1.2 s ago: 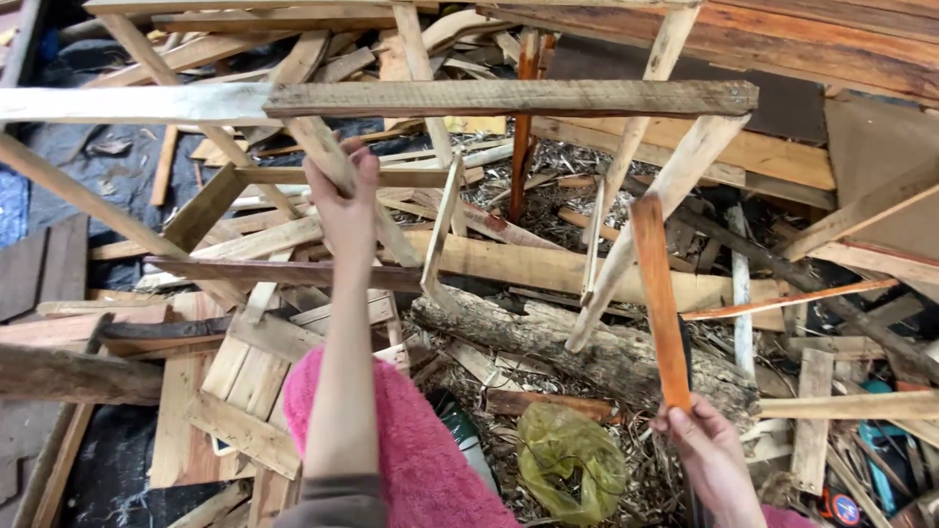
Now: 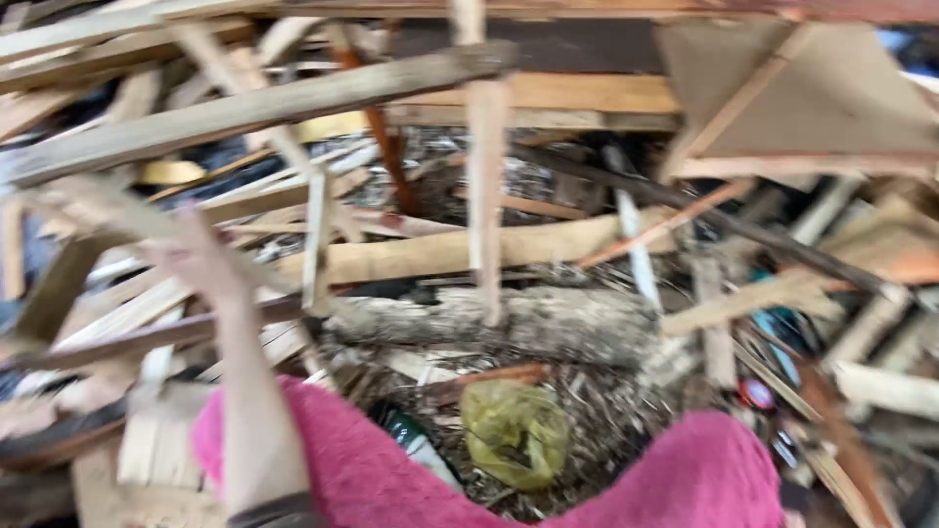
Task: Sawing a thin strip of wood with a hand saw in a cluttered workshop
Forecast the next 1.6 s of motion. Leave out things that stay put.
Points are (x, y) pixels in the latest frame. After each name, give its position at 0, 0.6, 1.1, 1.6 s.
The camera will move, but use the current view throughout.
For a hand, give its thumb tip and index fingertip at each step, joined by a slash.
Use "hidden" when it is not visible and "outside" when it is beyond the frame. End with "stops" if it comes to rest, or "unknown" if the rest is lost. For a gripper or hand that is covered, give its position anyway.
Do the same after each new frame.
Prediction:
thin orange wood strip: hidden (653, 233) (571, 189) (590, 253)
left hand: (184, 204)/(176, 221) (202, 190)/(221, 207) (209, 194)/(228, 220) (164, 184)/(189, 215)

